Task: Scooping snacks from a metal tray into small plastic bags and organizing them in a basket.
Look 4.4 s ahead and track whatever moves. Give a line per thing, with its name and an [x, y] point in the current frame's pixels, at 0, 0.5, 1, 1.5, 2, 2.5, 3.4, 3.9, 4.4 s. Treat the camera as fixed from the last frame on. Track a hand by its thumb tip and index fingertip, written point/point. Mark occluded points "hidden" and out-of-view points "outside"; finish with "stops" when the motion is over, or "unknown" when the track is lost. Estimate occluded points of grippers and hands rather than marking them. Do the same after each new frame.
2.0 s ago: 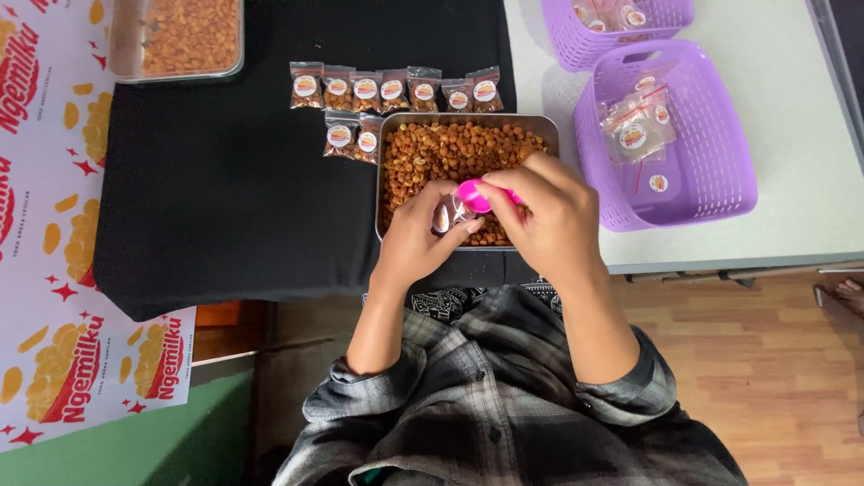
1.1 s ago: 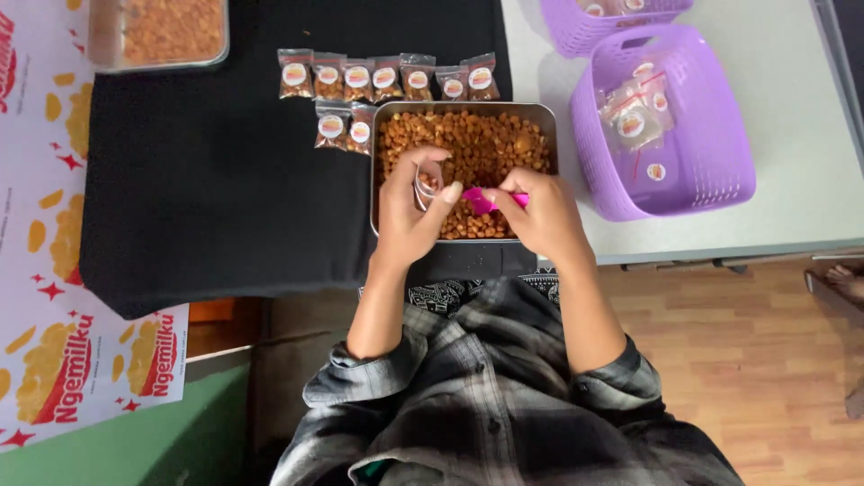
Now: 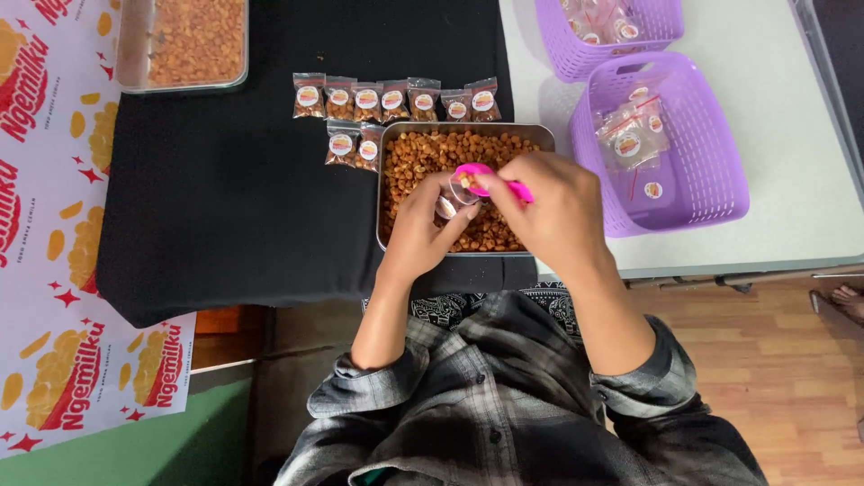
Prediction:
pink plastic scoop: [490, 182] [517, 186] [512, 212] stops
small zip bag with round sticker: [454, 200] [446, 196] [452, 200] [467, 211] [464, 214] [462, 218] [293, 123] [304, 125] [313, 133]
left hand: [476, 207]/[467, 182] [468, 200]/[457, 181] [488, 216]/[454, 184] [471, 204]/[470, 194] [460, 195]/[468, 198] [457, 197]/[464, 204] [303, 137]/[289, 123] [316, 140]/[311, 127] [318, 144]/[315, 147]
right hand: [482, 169]/[505, 191] [510, 181]/[522, 189] [509, 193]/[512, 190] [481, 189]/[477, 196] [474, 197]/[470, 198] [479, 197]/[482, 208] [477, 197]/[481, 204] [626, 128]/[629, 138] [652, 144]/[664, 129]

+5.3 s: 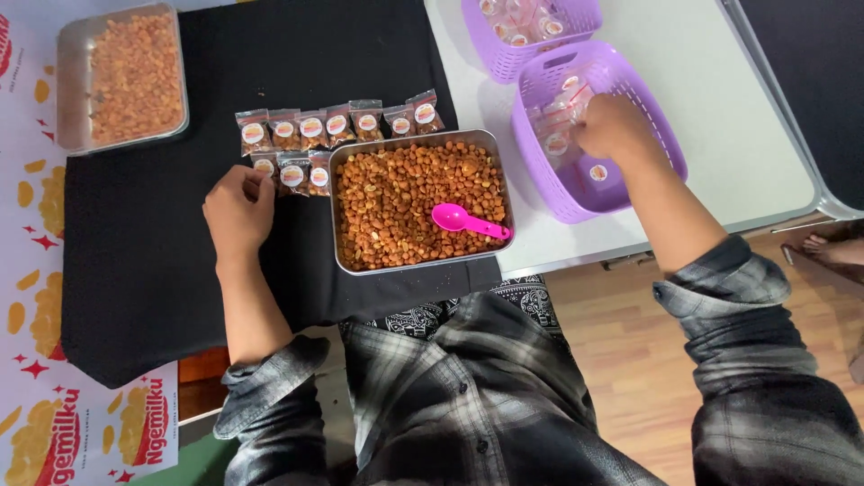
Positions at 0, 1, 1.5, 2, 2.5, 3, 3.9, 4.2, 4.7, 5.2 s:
pink plastic scoop: [467, 221] [467, 221] [467, 221] [467, 221] [467, 221] [467, 221] [463, 221] [461, 218] [435, 214] [438, 202]
small zip bag with round sticker: hidden hidden [608, 182] [541, 174] [380, 229] [405, 245] [366, 216] [367, 215] [358, 213] [380, 218]
left hand: [261, 182]/[264, 184] [265, 176]/[268, 175] [268, 176]/[269, 176] [287, 175]/[298, 183] [393, 213]/[395, 209] [431, 238]/[434, 227] [377, 213]/[376, 214] [384, 212]/[377, 215] [374, 223]/[369, 213] [404, 231]/[377, 208]
right hand: [578, 138]/[596, 132] [576, 135]/[581, 159] [608, 191]/[618, 174] [560, 175]/[565, 186] [427, 225]/[447, 211] [421, 244]/[422, 243] [470, 235]/[480, 214] [474, 221]/[478, 217] [441, 204]/[436, 209] [453, 190]/[445, 197]

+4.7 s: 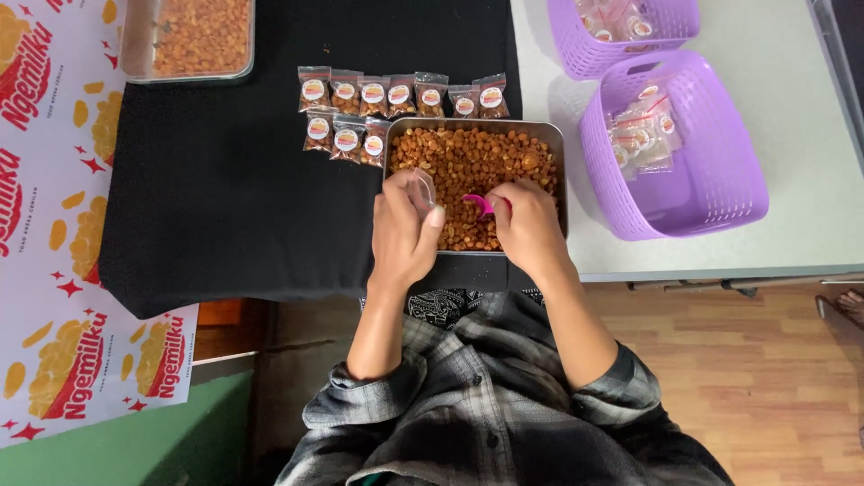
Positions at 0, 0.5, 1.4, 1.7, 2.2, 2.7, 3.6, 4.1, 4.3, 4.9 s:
pink plastic scoop: [486, 205] [496, 194] [479, 186] [488, 179] [477, 186] [467, 174] [463, 190] [512, 191] [495, 204] [499, 203]
small zip bag with round sticker: [421, 192] [439, 200] [445, 204] [442, 203] [444, 203] [444, 197] [440, 203] [412, 199] [425, 195] [438, 196]
left hand: [438, 204]/[431, 194] [462, 218]/[438, 189] [466, 214]/[443, 191] [467, 210]/[440, 194] [467, 210]/[442, 192] [462, 207]/[438, 193] [462, 206]/[436, 197] [429, 199]/[421, 191] [439, 197]/[432, 183] [462, 204]/[446, 183]
right hand: [497, 196]/[490, 201] [517, 184]/[507, 190] [485, 179]/[482, 184] [496, 171]/[491, 172] [485, 180]/[479, 179] [477, 190]/[471, 189] [482, 205]/[468, 203] [512, 183]/[516, 185] [497, 193]/[493, 201] [512, 190]/[511, 213]

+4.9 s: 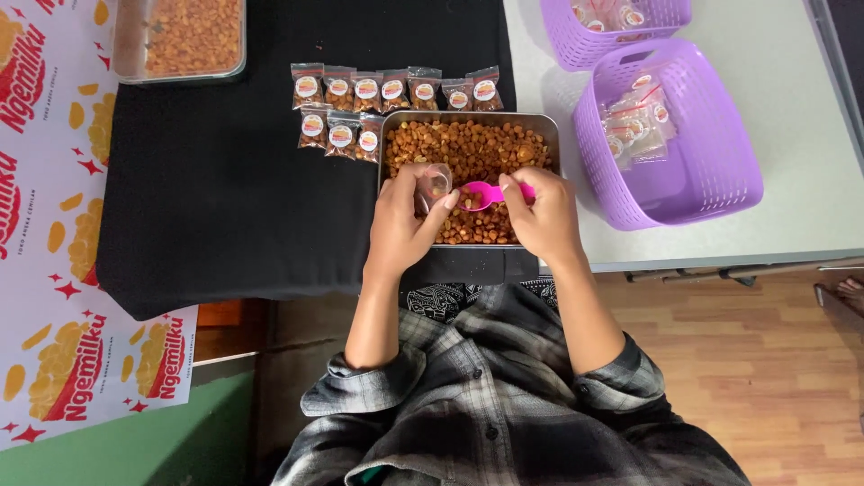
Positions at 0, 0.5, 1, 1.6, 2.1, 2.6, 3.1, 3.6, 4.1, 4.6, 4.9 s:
pink plastic scoop: [494, 194] [488, 175] [472, 165] [490, 196] [494, 198] [504, 171] [486, 154] [509, 206] [513, 197] stops
small zip bag with round sticker: [432, 188] [440, 195] [438, 191] [432, 176] [433, 183] [443, 191] [438, 181] [424, 177] [474, 203] [473, 211] [466, 212]
left hand: [456, 195]/[440, 174] [467, 207]/[449, 179] [461, 201]/[437, 181] [463, 173]/[449, 158] [460, 187]/[445, 169] [469, 196]/[457, 169] [459, 187]/[442, 165] [449, 173]/[427, 157] [470, 190]/[473, 190] [462, 185]/[472, 194] [454, 192]/[463, 202]
right hand: [506, 180]/[506, 203] [498, 154]/[496, 174] [479, 165]/[484, 165] [496, 193]/[503, 208] [501, 186]/[509, 214] [519, 153]/[519, 183] [493, 154]/[506, 164] [518, 195]/[529, 190] [488, 180]/[486, 190] [474, 193]/[476, 198] [474, 200]/[479, 205]

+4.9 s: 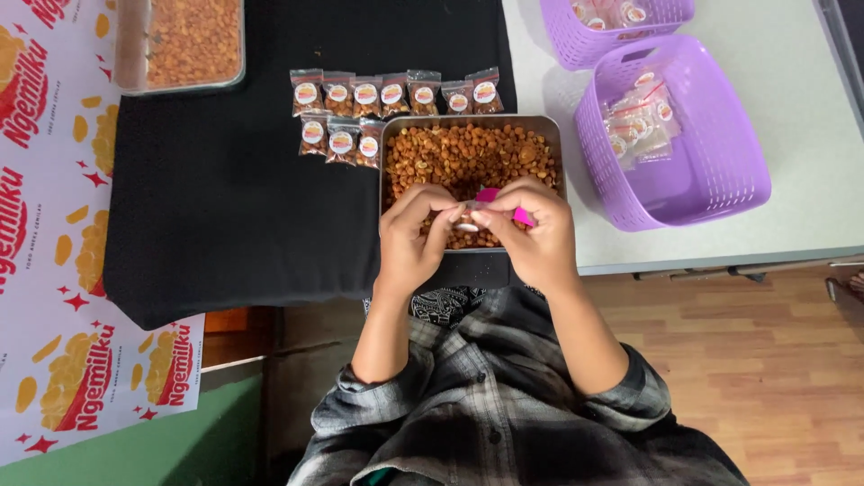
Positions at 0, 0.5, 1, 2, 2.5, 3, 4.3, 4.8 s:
small zip bag with round sticker: [468, 220] [471, 226] [462, 232] [371, 180] stops
small zip bag with round sticker: hidden hidden hidden hidden hidden [637, 122] [721, 98] [492, 225]
left hand: [456, 201]/[465, 210] [465, 210]/[470, 215] [459, 218]/[459, 226] [352, 171]/[348, 168] [354, 178]/[355, 173] [355, 182]/[357, 180] [348, 176]/[351, 178] [489, 226]/[508, 208]
right hand: [476, 208]/[482, 213] [485, 207]/[479, 212] [471, 222]/[473, 224] [674, 116]/[688, 103] [621, 130]/[642, 133] [621, 143]/[649, 132] [734, 87]/[716, 89] [494, 209]/[496, 207]

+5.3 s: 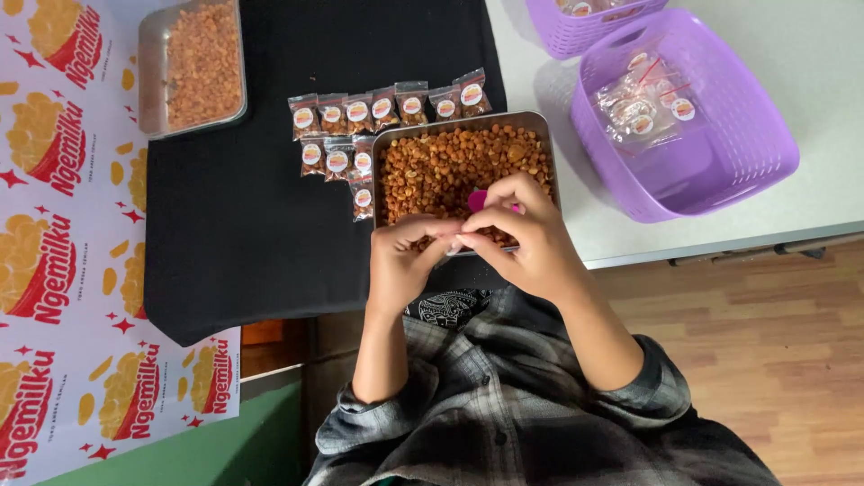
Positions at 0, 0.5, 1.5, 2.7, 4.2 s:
pink plastic scoop: [494, 205] [494, 205] [494, 205] [498, 197] [494, 175]
small zip bag with round sticker: [455, 243] [462, 236] [456, 238] [394, 202] [419, 208]
left hand: [466, 233]/[468, 222] [469, 243]/[470, 206] [470, 245]/[460, 223] [397, 212]/[407, 213] [443, 212]/[432, 185]
right hand: [464, 232]/[467, 228] [476, 233]/[468, 242] [466, 249]/[466, 242] [512, 201]/[515, 196] [511, 154]/[498, 164]

